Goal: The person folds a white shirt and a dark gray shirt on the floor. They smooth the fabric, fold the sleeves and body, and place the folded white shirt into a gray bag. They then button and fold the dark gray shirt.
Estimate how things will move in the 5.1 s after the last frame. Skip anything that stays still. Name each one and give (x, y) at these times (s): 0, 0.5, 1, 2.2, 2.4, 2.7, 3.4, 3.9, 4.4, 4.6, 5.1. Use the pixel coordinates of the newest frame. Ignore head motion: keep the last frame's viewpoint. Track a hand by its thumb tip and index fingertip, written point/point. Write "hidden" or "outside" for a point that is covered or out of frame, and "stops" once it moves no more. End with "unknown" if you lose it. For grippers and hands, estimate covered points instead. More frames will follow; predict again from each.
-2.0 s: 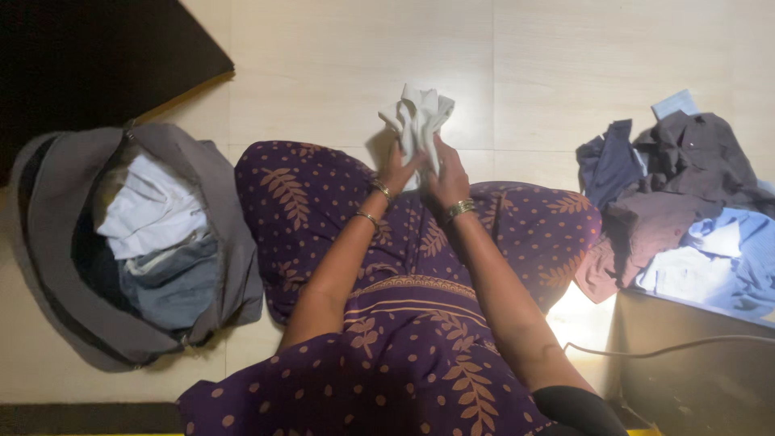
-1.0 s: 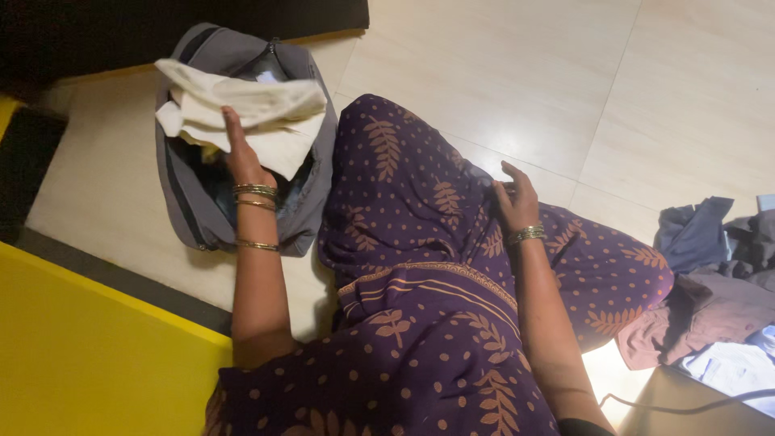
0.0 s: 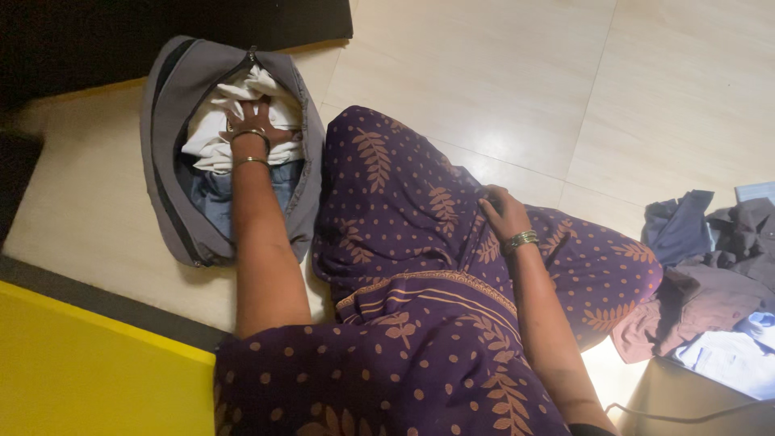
folded white shirt: (240, 121) (250, 156) (317, 168) stops
dark gray button-up shirt: (714, 279) (714, 279) outside outside (683, 289) (659, 263) (587, 229) (628, 241) (520, 197) outside hidden
left hand: (297, 136)/(269, 99) (271, 115)/(258, 99) unknown
right hand: (482, 200)/(488, 187) (518, 204)/(524, 192) (697, 327)/(729, 329) (644, 381)/(625, 338) (499, 344)/(485, 297) (526, 296)/(534, 264) (514, 237)/(525, 224) (539, 327)/(563, 341) (541, 262)/(542, 248) outside outside

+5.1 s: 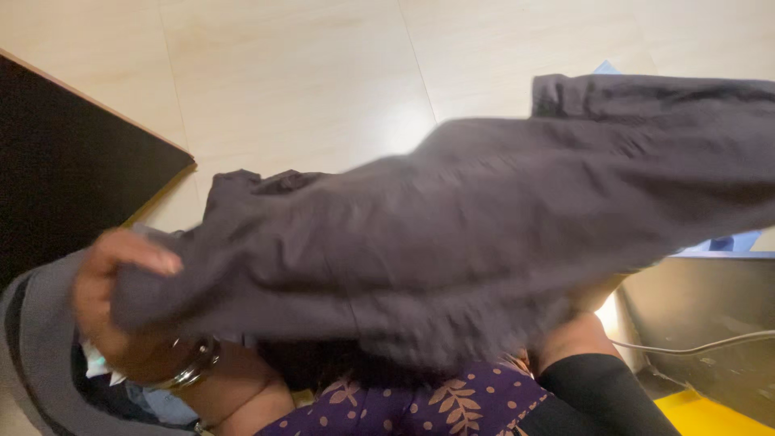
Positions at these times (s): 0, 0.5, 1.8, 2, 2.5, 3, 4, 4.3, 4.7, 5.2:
dark gray button-up shirt: (418, 242) (366, 75) (361, 114) (355, 122) (358, 127) (357, 128) (361, 131) stops
left hand: (170, 279)/(180, 276) (277, 62)/(222, 7) (384, 207)/(387, 200) (376, 197)/(376, 190) (392, 222)/(390, 216) (399, 218)/(386, 222) (384, 194)/(383, 191) stops
right hand: (624, 80)/(631, 51) (433, 47)/outside (408, 196)/(409, 189) (429, 177)/(428, 173) (406, 200)/(408, 177) (397, 196)/(395, 185) (392, 193)/(392, 191) stops

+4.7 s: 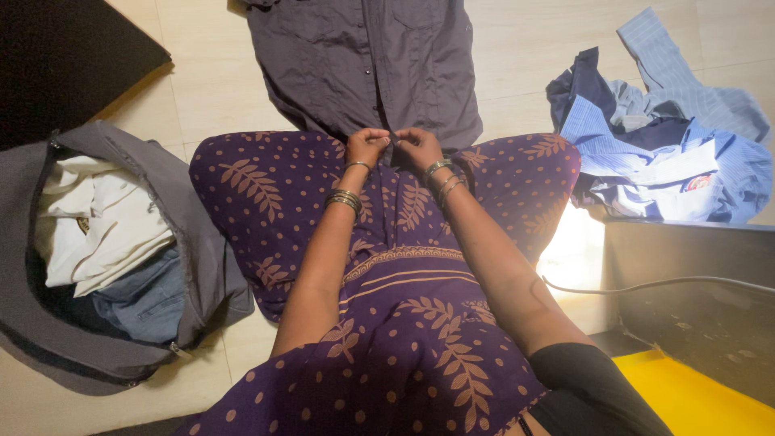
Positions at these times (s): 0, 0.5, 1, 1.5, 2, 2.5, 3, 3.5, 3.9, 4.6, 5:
dark gray button-up shirt: (371, 61) (369, 62) (369, 62) (370, 65) (372, 70) (381, 78) (379, 72) stops
left hand: (387, 139)/(386, 133) (386, 140)/(384, 134) (387, 135)/(384, 132) (385, 138)/(381, 132) (388, 147)/(383, 141) (396, 172)/(394, 171) (391, 150)/(390, 143) (396, 149)/(398, 136) (391, 150)/(388, 139) (393, 144)/(390, 135) (389, 143)/(388, 133)
right hand: (399, 143)/(395, 136) (398, 140)/(393, 136) (390, 145)/(397, 141) (392, 146)/(399, 142) (397, 146)/(399, 147) (398, 146)/(407, 130) (404, 146)/(408, 131) (409, 132)/(412, 126) (402, 134)/(407, 130) (400, 143)/(401, 141) (401, 141)/(400, 142)

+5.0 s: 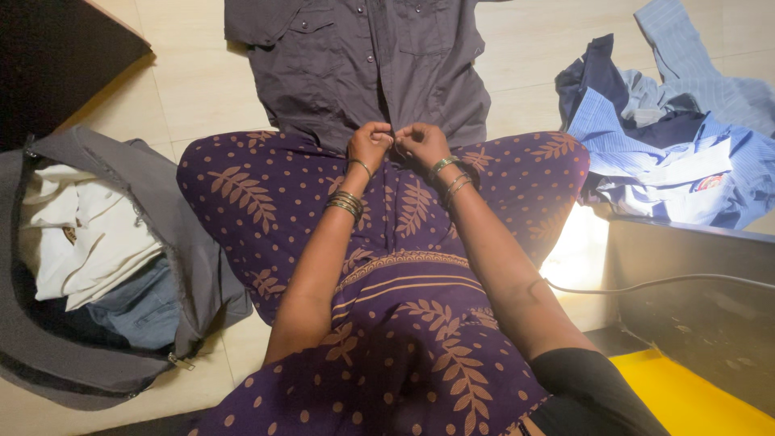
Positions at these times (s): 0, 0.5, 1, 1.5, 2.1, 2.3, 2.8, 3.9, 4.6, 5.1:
left hand: (388, 139)/(387, 128) (390, 133)/(387, 128) (388, 133)/(386, 123) (395, 164)/(390, 154) (387, 138)/(385, 136) (390, 134)/(389, 128) (387, 131)/(387, 123) (387, 126)/(382, 116) (389, 134)/(388, 128) (394, 147)/(392, 150)
right hand: (400, 138)/(399, 139) (394, 140)/(400, 135) (398, 130)/(400, 135) (390, 131)/(403, 117) (399, 136)/(403, 133) (397, 137)/(399, 132) (402, 130)/(399, 131) (395, 136)/(402, 129) (399, 132)/(404, 129) (393, 142)/(407, 116)

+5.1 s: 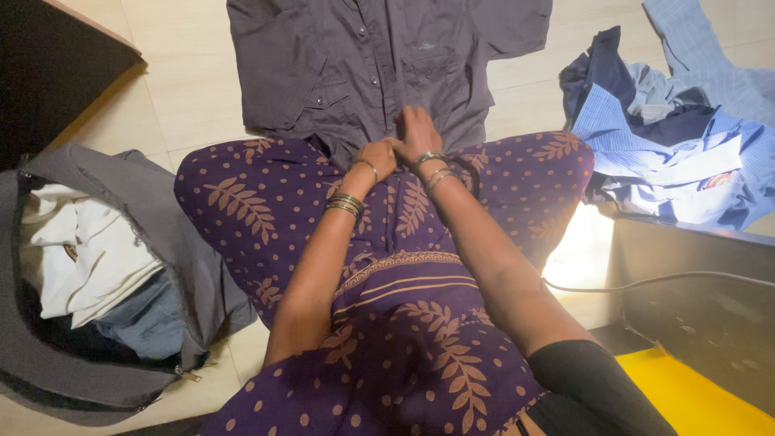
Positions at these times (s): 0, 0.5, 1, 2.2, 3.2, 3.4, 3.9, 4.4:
left hand: (390, 148)/(388, 151) (387, 135)/(380, 127) (383, 124)/(381, 122) (383, 122)/(380, 112) (383, 131)/(382, 125) (383, 148)/(384, 140) (386, 140)/(380, 132) (386, 127)/(381, 125)
right hand: (388, 143)/(401, 117) (398, 128)/(398, 122) (397, 131)/(393, 124) (390, 130)/(395, 124) (393, 130)/(396, 130) (394, 131)/(401, 129) (398, 137)/(406, 122) (398, 128)/(399, 120)

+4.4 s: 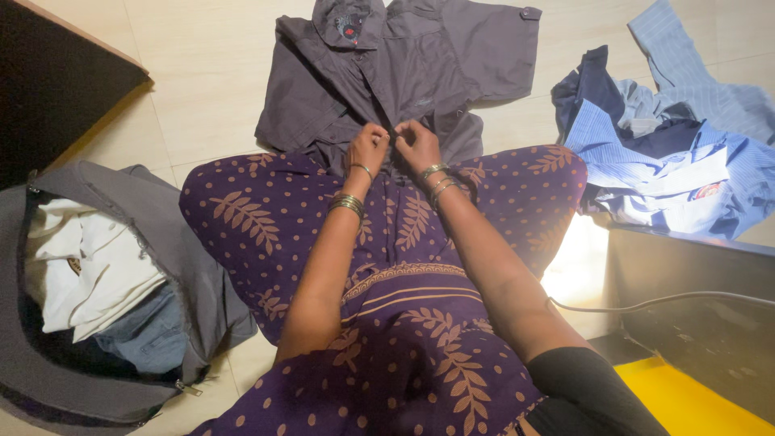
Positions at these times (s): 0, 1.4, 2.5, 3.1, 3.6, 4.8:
dark gray button-up shirt: (384, 94) (380, 96) (391, 110) stops
left hand: (387, 136)/(382, 135) (383, 131)/(378, 122) (385, 149)/(381, 141) (386, 140)/(382, 129) (385, 139)/(380, 126) (382, 131)/(377, 120)
right hand: (398, 137)/(399, 130) (391, 134)/(394, 130) (389, 154)/(403, 127) (395, 138)/(396, 133) (398, 131)/(391, 133) (391, 139)/(393, 134)

